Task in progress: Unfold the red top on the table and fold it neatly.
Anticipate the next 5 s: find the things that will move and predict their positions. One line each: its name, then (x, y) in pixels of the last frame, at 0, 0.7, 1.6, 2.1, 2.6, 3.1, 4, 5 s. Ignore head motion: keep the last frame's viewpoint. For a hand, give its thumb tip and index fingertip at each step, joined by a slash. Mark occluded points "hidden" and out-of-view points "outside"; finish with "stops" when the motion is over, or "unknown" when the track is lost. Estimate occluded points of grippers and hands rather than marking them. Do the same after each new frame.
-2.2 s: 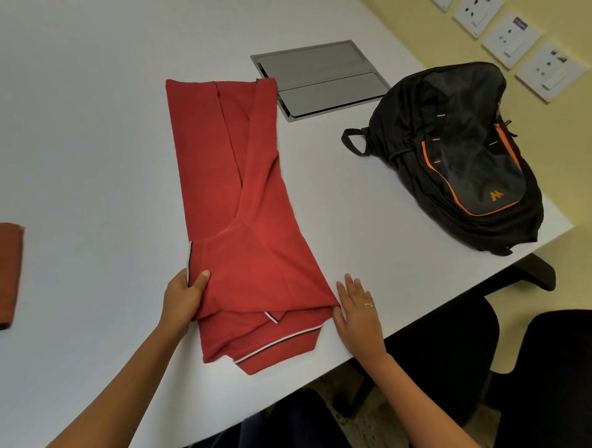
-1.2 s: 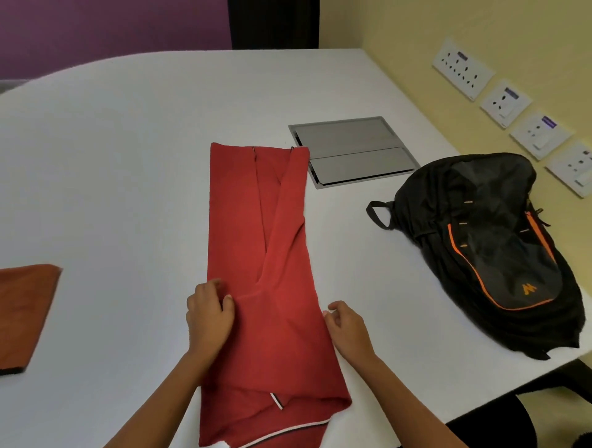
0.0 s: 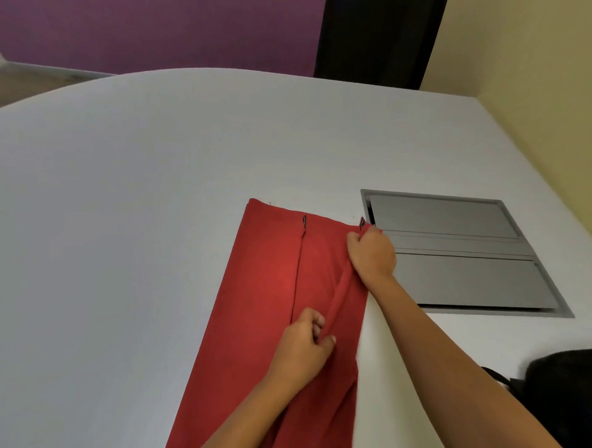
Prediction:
red polo shirt: (282, 356) (276, 348) (260, 402) outside outside outside outside (286, 372)
left hand: (334, 335)/(328, 327) (268, 314)/(267, 325) outside/(258, 444) outside outside outside outside (328, 250)/(331, 252)
right hand: (357, 234)/(361, 245) (301, 242)/(295, 225) (299, 423)/(322, 396) outside outside outside outside (356, 258)/(360, 260)

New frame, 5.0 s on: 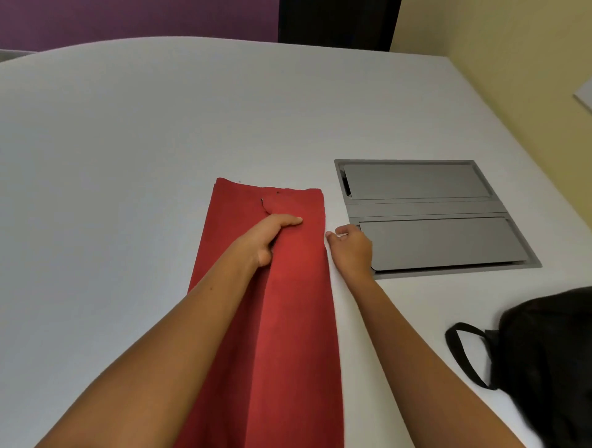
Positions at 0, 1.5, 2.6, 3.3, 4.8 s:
red polo shirt: (268, 351) (265, 346) (257, 348) (255, 387) outside
left hand: (302, 224)/(305, 226) (267, 222)/(269, 200) (260, 301)/(257, 264) outside/(219, 407) outside
right hand: (332, 230)/(337, 232) (275, 194)/(280, 202) (275, 218)/(285, 199) (278, 430)/(294, 391) outside

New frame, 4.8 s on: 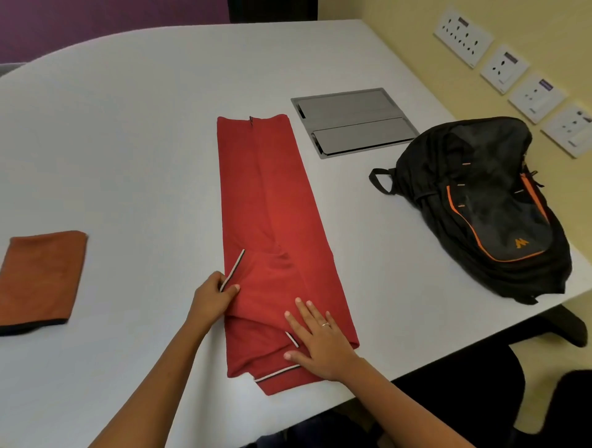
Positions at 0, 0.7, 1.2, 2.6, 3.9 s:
red polo shirt: (278, 248) (279, 246) (277, 239) (276, 239) (272, 224)
left hand: (239, 285)/(231, 289) (286, 304)/(302, 288) (280, 331)/(274, 314) (258, 300)/(249, 294) (250, 222)/(238, 212)
right hand: (284, 352)/(287, 310) (291, 339)/(284, 318) (280, 270)/(294, 260) (304, 265)/(311, 244) (281, 213)/(286, 208)

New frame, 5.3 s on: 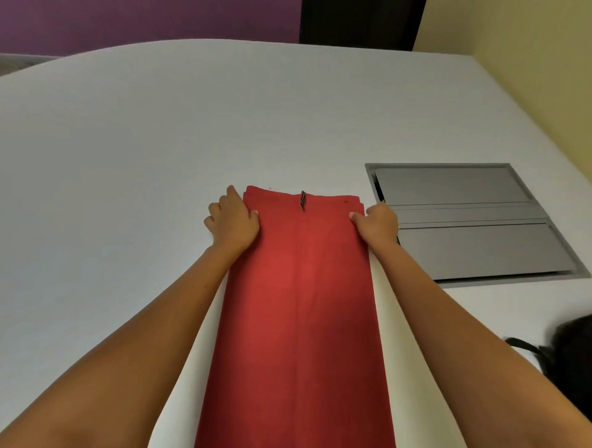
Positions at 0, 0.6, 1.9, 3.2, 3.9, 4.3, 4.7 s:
red polo shirt: (299, 351) (300, 358) outside outside outside outside outside
left hand: (255, 210)/(233, 197) (247, 237)/(255, 231) (238, 437)/(235, 409) (289, 362)/(271, 313) (242, 319)/(232, 310) (223, 256)/(213, 254) outside
right hand: (349, 213)/(363, 221) (365, 237)/(364, 233) (353, 439)/(356, 418) (305, 363)/(317, 325) (356, 331)/(358, 316) (391, 266)/(395, 260) outside

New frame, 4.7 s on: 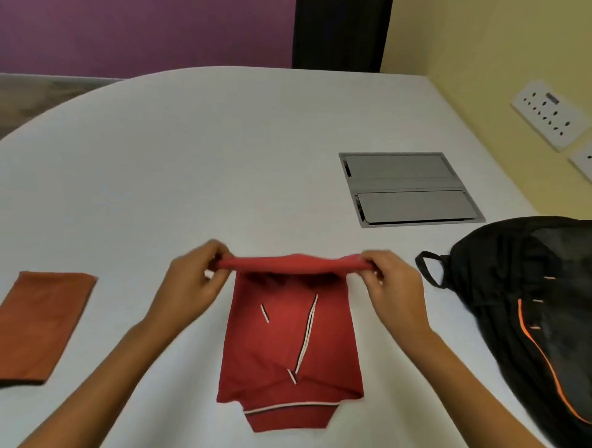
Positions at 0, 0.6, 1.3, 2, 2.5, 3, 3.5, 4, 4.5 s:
red polo shirt: (292, 328) (292, 348) (291, 344) (291, 341) (292, 340) (311, 233) (298, 331) (297, 330) (295, 375)
left hand: (225, 265)/(227, 263) (220, 410)/(229, 400) (289, 308)/(280, 284) (239, 282)/(230, 272) (255, 289)/(247, 291) (250, 231)/(248, 215) (222, 412)/(239, 392) (246, 378)/(237, 387) (239, 424)/(221, 420)
right hand: (362, 269)/(358, 262) (355, 414)/(345, 404) (299, 303)/(311, 279) (326, 283)/(351, 272) (328, 300)/(338, 295) (366, 243)/(374, 229) (369, 412)/(354, 399) (349, 383)/(366, 391) (363, 439)/(372, 435)

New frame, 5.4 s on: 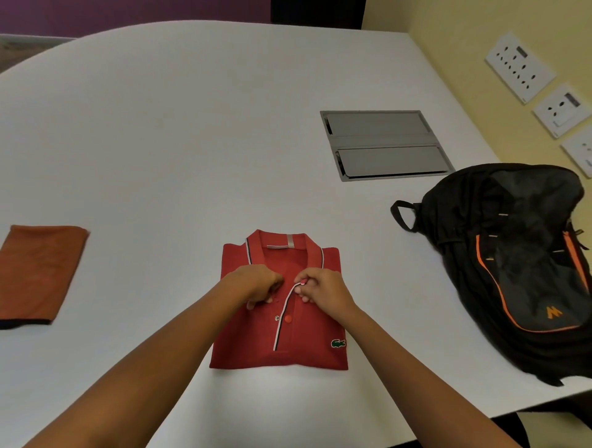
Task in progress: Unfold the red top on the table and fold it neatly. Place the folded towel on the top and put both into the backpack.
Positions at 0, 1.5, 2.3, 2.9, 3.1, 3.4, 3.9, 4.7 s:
red polo shirt: (281, 305) (281, 302) (278, 304) (183, 304) (172, 301) (165, 302) (158, 294) (158, 294)
folded orange towel: (37, 274) (37, 274) (37, 274) (37, 274) (37, 274) (37, 274) (40, 276) (71, 281)
left hand: (267, 294)/(270, 292) (282, 332)/(274, 302) (266, 324)/(259, 317) (168, 326)/(171, 307) (156, 329)/(163, 316) (77, 301)/(62, 276) (56, 327)/(56, 285) (34, 260)/(70, 256)
right hand: (297, 289)/(295, 285) (287, 329)/(293, 296) (283, 334)/(298, 293) (175, 331)/(202, 292) (164, 328)/(193, 290) (185, 291)/(191, 290) (63, 265)/(74, 271) (76, 259)/(81, 250)

